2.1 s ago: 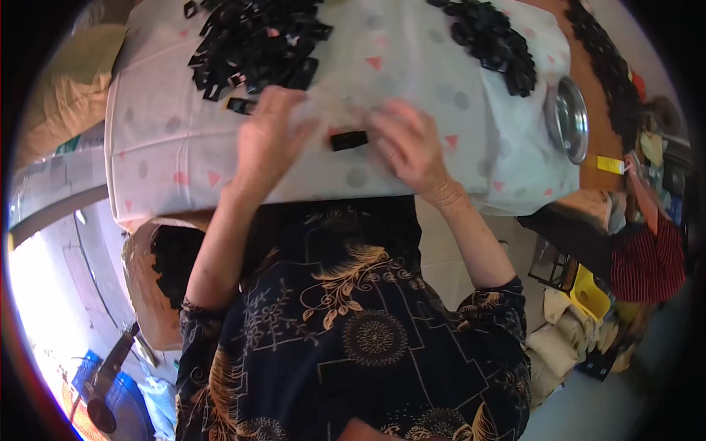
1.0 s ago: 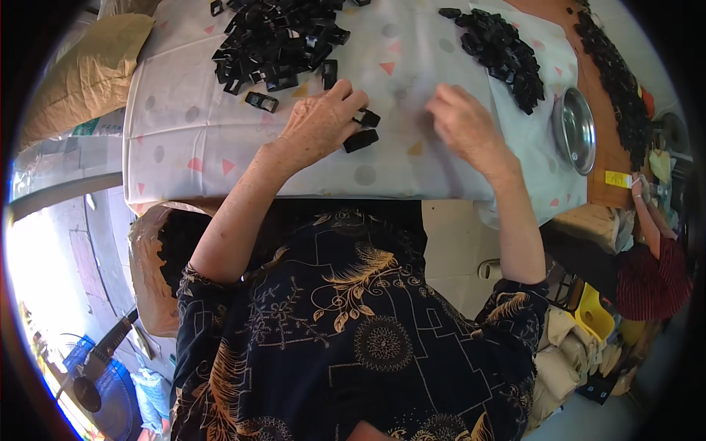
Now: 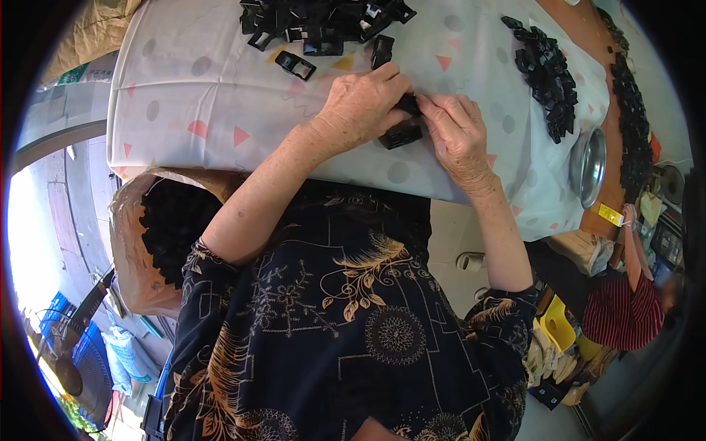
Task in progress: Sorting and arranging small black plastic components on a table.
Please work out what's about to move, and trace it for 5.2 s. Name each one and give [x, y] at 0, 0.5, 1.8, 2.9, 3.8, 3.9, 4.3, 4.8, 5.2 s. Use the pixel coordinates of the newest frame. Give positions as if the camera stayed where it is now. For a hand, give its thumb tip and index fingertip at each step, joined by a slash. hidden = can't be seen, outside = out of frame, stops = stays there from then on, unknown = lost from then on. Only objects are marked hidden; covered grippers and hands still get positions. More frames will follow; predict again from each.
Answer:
black plastic buckle frame: [408, 105] [433, 132] stops
black plastic buckle frame: [382, 51] [382, 51] [430, 80] [425, 80] [427, 126] stops
black plastic buckle frame: [295, 65] [295, 65] [295, 65] hidden [455, 92] [454, 93] [460, 96] [447, 88] [442, 88]
small black plastic insert: hidden hidden hidden hidden [549, 113] [558, 116] [480, 104] [456, 94] hidden
left hand: [400, 112]/[401, 92] [375, 68]/[363, 47] [422, 87]/[429, 68] [333, 75]/[342, 52] [412, 92]/[424, 97] [412, 93]/[422, 99] [427, 91]/[451, 86] [424, 95]/[434, 71] [430, 94]/[442, 66]
right hand: [428, 118]/[421, 99] [514, 117]/[529, 104] [452, 98]/[450, 82] [433, 94]/[426, 73] [543, 111]/[558, 105] [549, 115]/[562, 107] [483, 113]/[488, 93] [462, 101]/[463, 86] [455, 104]/[452, 89]

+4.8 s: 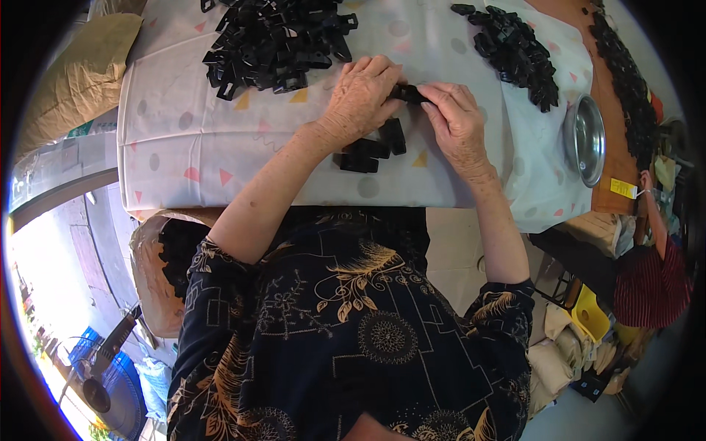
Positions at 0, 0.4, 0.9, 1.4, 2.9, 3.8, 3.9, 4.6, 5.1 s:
black plastic buckle frame: [406, 93] [403, 94] [410, 121] [215, 255] hidden hidden hidden hidden hidden
black plastic buckle frame: hidden hidden hidden hidden [341, 115] [341, 115] [341, 115] [346, 111] [364, 102]
black plastic buckle frame: hidden hidden hidden hidden hidden hidden hidden [410, 72] [401, 126]
left hand: [394, 104]/[398, 79] [398, 102]/[403, 72] [385, 166]/[389, 132] [218, 276]/[201, 255] [350, 27]/[354, 10] [367, 93]/[363, 51] [370, 91]/[368, 54] [355, 132]/[346, 110] [361, 121]/[357, 105]
right hand: [428, 102]/[423, 86] [424, 106]/[415, 92] [412, 138]/[396, 114] [232, 254]/[207, 244] [377, 69]/[376, 51] [384, 69]/[387, 49] [387, 69]/[395, 50] [411, 74]/[411, 67] [405, 138]/[406, 130]

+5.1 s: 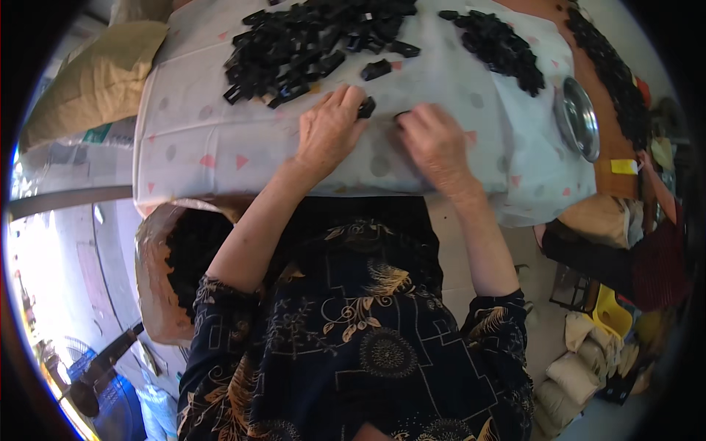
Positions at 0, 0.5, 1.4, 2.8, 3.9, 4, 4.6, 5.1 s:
black plastic buckle frame: [365, 107] [369, 122] hidden [373, 122] [404, 110] [404, 110] [395, 110] [393, 109]
black plastic buckle frame: [402, 118] [397, 131] [397, 131] [383, 142] [413, 137] stops
small black plastic insert: hidden [520, 85] [509, 93] [389, 148] hidden hidden hidden hidden
small black plastic insert: hidden hidden hidden hidden [460, 103] [459, 102] [408, 111] hidden
left hand: [364, 120]/[359, 103] [362, 138]/[368, 131] [380, 130]/[404, 125] [379, 162]/[381, 137] [388, 121]/[386, 104] stops
right hand: [406, 133]/[407, 123] [511, 89]/[520, 77] [511, 101]/[515, 83] [411, 163]/[398, 143] [470, 106]/[469, 85] [466, 107]/[465, 87] [421, 120]/[411, 106] [424, 134]/[410, 112]

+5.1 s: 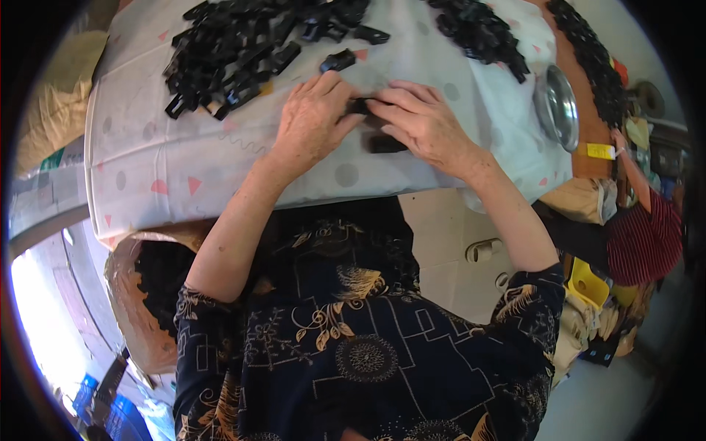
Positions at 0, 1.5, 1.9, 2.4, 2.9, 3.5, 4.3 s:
black plastic buckle frame: [360, 106] [375, 116] stops
black plastic buckle frame: [338, 61] [379, 62] [376, 75] [382, 81] stops
small black plastic insert: hidden [480, 57] [482, 53] [443, 98] [422, 81] [390, 86] [388, 82]
left hand: [354, 118]/[351, 99] [373, 67]/[371, 51] [367, 82]/[367, 65] [373, 92]/[377, 60] [372, 94]/[372, 72] [371, 97]/[370, 78] [367, 99]/[367, 75]
right hand: [393, 127]/[378, 104] [473, 57]/[482, 47] [477, 55]/[485, 44] [452, 95]/[434, 84] [429, 93]/[425, 74] [402, 94]/[392, 82] [401, 89]/[392, 77]

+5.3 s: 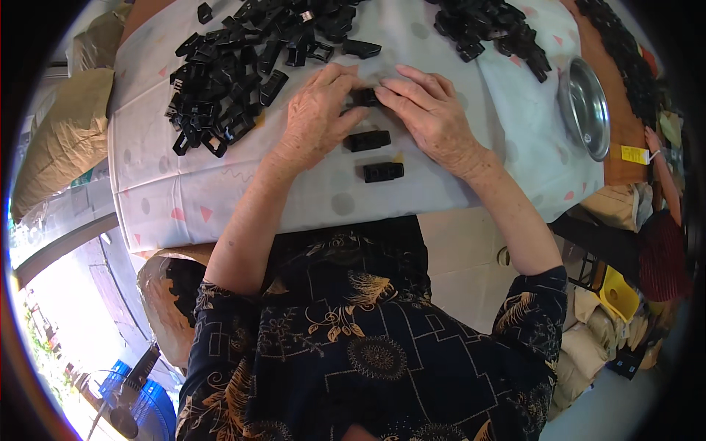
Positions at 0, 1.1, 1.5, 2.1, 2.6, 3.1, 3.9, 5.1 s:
black plastic buckle frame: [366, 97] [383, 108] [389, 112] stops
black plastic buckle frame: [362, 49] [362, 49] [362, 49] [373, 59] [391, 73] [387, 74] [397, 87] [397, 87]
small black plastic insert: hidden hidden hidden [467, 46] [442, 64] [403, 75] hidden hidden
small black plastic insert: hidden hidden hidden hidden hidden hidden [460, 38] [448, 69]
left hand: [362, 110]/[359, 85] [372, 111]/[363, 90] [370, 115]/[366, 91] [363, 62]/[363, 55] [375, 84]/[373, 60] [381, 87]/[376, 67] [311, 55]/[299, 42] [377, 83]/[367, 49]
right hand: [402, 108]/[385, 92] [372, 47]/[352, 19] [397, 50]/[391, 30] [471, 54]/[465, 36] [442, 69]/[436, 53] [416, 79]/[402, 63] [467, 49]/[459, 28] [447, 74]/[454, 59]

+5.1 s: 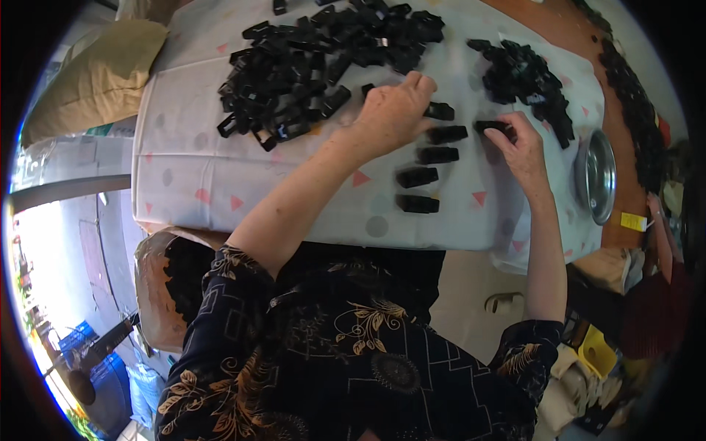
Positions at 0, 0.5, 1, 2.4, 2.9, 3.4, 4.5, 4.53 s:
black plastic buckle frame: [438, 110] [452, 102] [462, 116] [448, 94] [461, 118] hidden [448, 117] [449, 117]
small black plastic insert: hidden hidden hidden [475, 66] [488, 109] hidden hidden hidden
left hand: [428, 124]/[428, 91] [440, 110]/[446, 96] [436, 115]/[453, 113] [437, 101]/[447, 94] [445, 125]/[458, 105] [440, 126]/[444, 103] [438, 127]/[440, 108] [438, 127]/[440, 108]
right hand: [490, 131]/[498, 119] [492, 136]/[496, 122] [532, 99]/[539, 88] [478, 80]/[481, 66] [487, 120]/[489, 108] [374, 47]/[374, 33] [465, 131]/[463, 114] [466, 130]/[462, 114]

